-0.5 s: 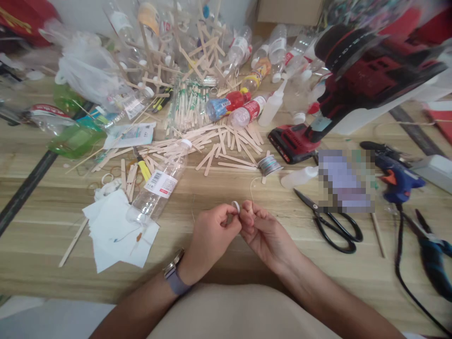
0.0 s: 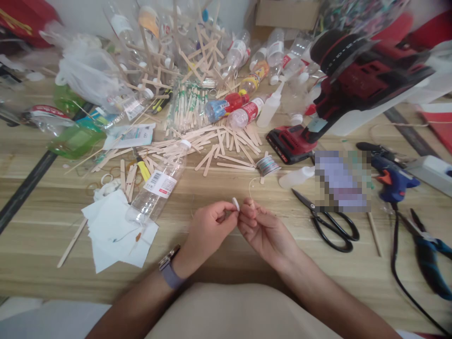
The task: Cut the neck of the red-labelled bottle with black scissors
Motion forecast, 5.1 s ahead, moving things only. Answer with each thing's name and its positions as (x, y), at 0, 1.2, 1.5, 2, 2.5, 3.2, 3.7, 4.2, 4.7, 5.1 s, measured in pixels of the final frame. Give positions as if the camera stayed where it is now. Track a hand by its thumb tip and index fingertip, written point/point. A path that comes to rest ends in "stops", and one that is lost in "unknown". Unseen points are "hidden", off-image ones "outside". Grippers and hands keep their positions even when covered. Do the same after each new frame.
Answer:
right hand: (247, 210)/(253, 210) (239, 218)/(248, 214) (242, 215)/(250, 213) (247, 207)/(254, 209) (243, 213)/(250, 212) (239, 218)/(248, 214) (248, 209)/(254, 209) (244, 213)/(250, 211) (240, 219)/(249, 214) (241, 215)/(248, 214)

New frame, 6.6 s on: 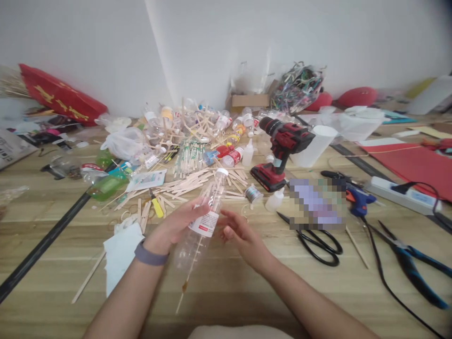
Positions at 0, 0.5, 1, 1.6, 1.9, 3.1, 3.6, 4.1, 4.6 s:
white plastic ring on a thin string: (243, 221) (243, 221) (242, 220) (242, 220) (242, 220) (239, 219) (230, 218) (215, 213) hidden
clear bottle with red-and-white label and wooden skewer: (203, 222) (205, 222) (193, 208) (188, 205) stops
left hand: (214, 205)/(215, 207) (205, 199)/(222, 208) (184, 194)/(196, 194) (176, 193)/(188, 190) stops
right hand: (224, 226)/(220, 213) (224, 220)/(225, 233) (220, 237)/(218, 253) (213, 263)/(224, 271) (217, 251)/(217, 273) (218, 250)/(224, 265) (217, 248)/(223, 267) (219, 254)/(226, 267) (219, 252)/(226, 266)

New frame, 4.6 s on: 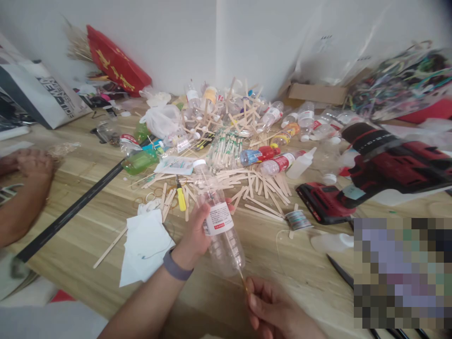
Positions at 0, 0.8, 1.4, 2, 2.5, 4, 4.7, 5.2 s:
white plastic ring on a thin string: hidden hidden hidden hidden hidden (284, 246) (380, 263) (403, 268)
clear bottle with red-and-white label and wooden skewer: (218, 218) (217, 215) (223, 219) (224, 217) (229, 225) (223, 248) (208, 234) (209, 233)
left hand: (209, 201)/(221, 198) (205, 200)/(218, 191) (209, 201)/(224, 194) (211, 203)/(228, 199) (230, 214)/(237, 208) (236, 244)/(236, 217) (219, 229)/(215, 205) (220, 227)/(217, 205)
right hand: (247, 294)/(248, 305) (245, 294)/(245, 307) (244, 297)/(246, 300) (246, 288)/(242, 299) (234, 300)/(234, 305) (306, 260)/(293, 276) (435, 282)/(412, 300) outside/(438, 320)

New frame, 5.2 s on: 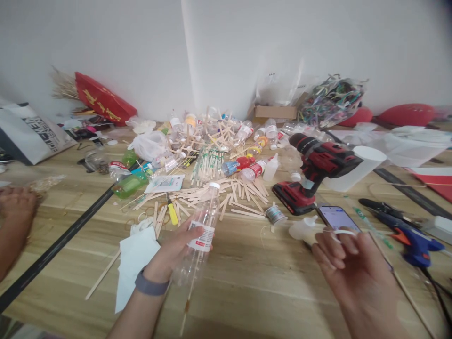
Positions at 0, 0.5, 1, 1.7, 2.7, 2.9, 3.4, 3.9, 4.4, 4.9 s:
white plastic ring on a thin string: (344, 234) (253, 236) (249, 234) (283, 237) (317, 250) (328, 248) (286, 235) (275, 233) (341, 255) (258, 250)
clear bottle with red-and-white label and wooden skewer: (200, 236) (210, 249) (211, 252) (207, 244) (205, 242) (205, 243) (207, 250) (206, 248) (204, 246) (197, 234)
left hand: (206, 226)/(206, 213) (216, 241)/(221, 221) (219, 246)/(226, 224) (215, 237)/(218, 218) (213, 234)/(213, 216) (214, 235)/(214, 216) (213, 243)/(220, 223) unknown
right hand: (358, 231)/(354, 257) (258, 228)/(259, 249) (256, 231)/(256, 249) (290, 230)/(290, 253) (332, 242)/(334, 272) (342, 242)/(343, 272) (284, 242)/(279, 253) (278, 243)/(272, 262) (363, 258)/(356, 282) (277, 254)/(273, 249)

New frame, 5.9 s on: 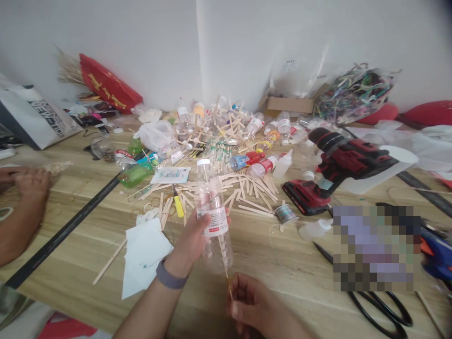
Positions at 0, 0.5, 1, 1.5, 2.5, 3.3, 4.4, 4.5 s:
clear bottle with red-and-white label and wooden skewer: (214, 219) (216, 222) (217, 224) (217, 231) (224, 238) (212, 229) (210, 224) (209, 224)
left hand: (210, 212)/(215, 194) (211, 215)/(218, 198) (211, 215)/(220, 201) (213, 221)/(226, 207) (224, 225)/(233, 217) (207, 211)/(224, 213) (202, 210)/(211, 206) (202, 210)/(211, 206)
right hand: (228, 305)/(231, 302) (232, 305)/(229, 300) (227, 312)/(233, 310) (246, 250)/(243, 242) (267, 241)/(264, 256) (318, 236)/(325, 260) (236, 304)/(225, 315) (238, 301)/(226, 309)

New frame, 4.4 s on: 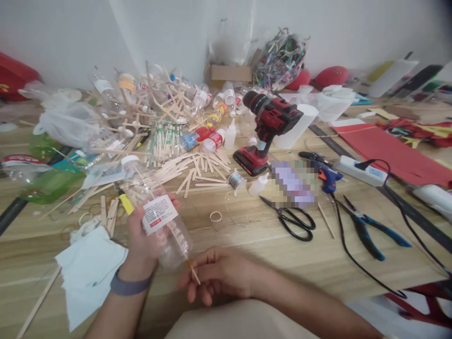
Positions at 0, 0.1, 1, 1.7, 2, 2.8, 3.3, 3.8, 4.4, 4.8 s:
white plastic ring on a thin string: (215, 217) (215, 217) (215, 217) (215, 217) (215, 217) (179, 209) hidden hidden hidden (183, 195)
clear bottle with red-and-white label and wooden skewer: (158, 213) (157, 213) hidden (158, 210) (160, 211) (158, 211) (161, 212) (159, 212) (157, 213) (167, 226)
right hand: (189, 277)/(183, 290) (192, 273)/(184, 285) (194, 281)/(197, 275) (198, 275)/(188, 289) (192, 277)/(198, 285) (191, 267)/(188, 290) (191, 273)/(188, 288) (193, 274)/(189, 287) (198, 267)/(201, 268) (183, 203)/(192, 197)

